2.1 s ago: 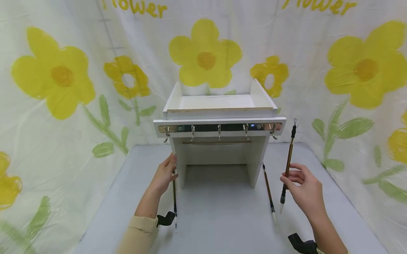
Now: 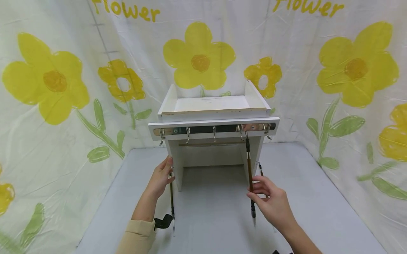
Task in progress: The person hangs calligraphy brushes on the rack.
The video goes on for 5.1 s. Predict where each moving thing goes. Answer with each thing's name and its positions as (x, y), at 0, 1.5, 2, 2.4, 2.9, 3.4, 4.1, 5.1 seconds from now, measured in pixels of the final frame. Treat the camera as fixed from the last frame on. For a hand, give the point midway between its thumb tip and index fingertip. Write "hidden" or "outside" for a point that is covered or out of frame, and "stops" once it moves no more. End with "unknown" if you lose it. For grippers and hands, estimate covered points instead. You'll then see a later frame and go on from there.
brown calligraphy brush: (251, 178) (246, 182) (241, 175) (239, 169) (240, 168) (237, 167) stops
brown calligraphy brush: (262, 173) (262, 173) (262, 173) (262, 173) (262, 173) (262, 173) (262, 173) (269, 190)
right hand: (246, 189) (242, 190) (235, 185) (232, 180) (237, 173) (265, 163) (266, 175) (262, 186)

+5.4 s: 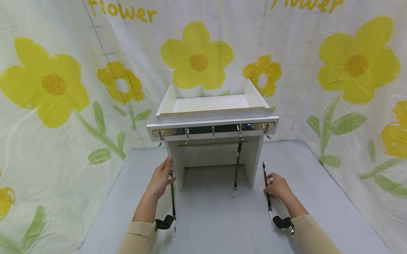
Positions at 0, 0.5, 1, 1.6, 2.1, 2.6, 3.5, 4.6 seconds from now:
brown calligraphy brush: (268, 193) (269, 191) (268, 183) (270, 180) (272, 177) (275, 173) (274, 173) (253, 180)
right hand: (264, 185) (265, 183) (262, 177) (263, 171) (266, 168) (267, 165) (268, 163) (245, 174)

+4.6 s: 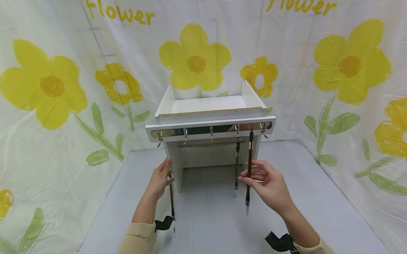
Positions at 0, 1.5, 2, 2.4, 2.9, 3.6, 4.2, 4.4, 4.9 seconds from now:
brown calligraphy brush: (249, 173) (224, 181) (222, 183) (222, 181) (219, 180) (213, 171) stops
right hand: (243, 173) (218, 183) (216, 185) (216, 183) (213, 182) (208, 178) (222, 166) (236, 161) (264, 148)

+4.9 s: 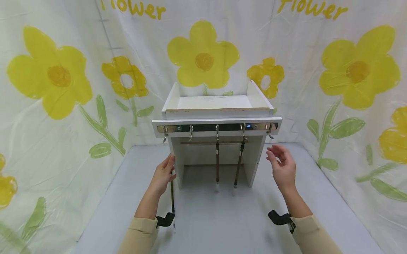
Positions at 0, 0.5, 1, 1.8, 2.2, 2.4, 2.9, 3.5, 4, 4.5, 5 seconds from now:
brown calligraphy brush: (172, 196) (172, 196) (172, 196) (172, 196) (172, 196) (172, 196) (172, 196) (171, 197) (169, 198) (169, 192) (165, 183)
left hand: (171, 155) (171, 154) (171, 154) (161, 166) (164, 177) (165, 181) (169, 187) (166, 188) (163, 189) (165, 186) (161, 178)
right hand: (268, 149) (257, 154) stops

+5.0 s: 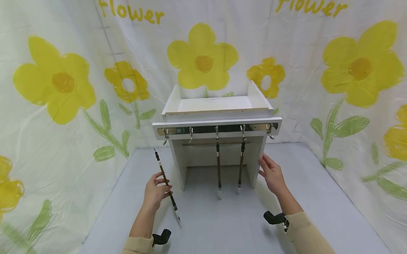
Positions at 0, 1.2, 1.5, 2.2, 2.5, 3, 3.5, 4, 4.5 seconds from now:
brown calligraphy brush: (167, 185) (156, 168) (160, 166) (180, 171) (187, 175) (192, 178) stops
left hand: (164, 180) (155, 168) (158, 166) (177, 172) (185, 176) (191, 182) (189, 180) (191, 180) (193, 179)

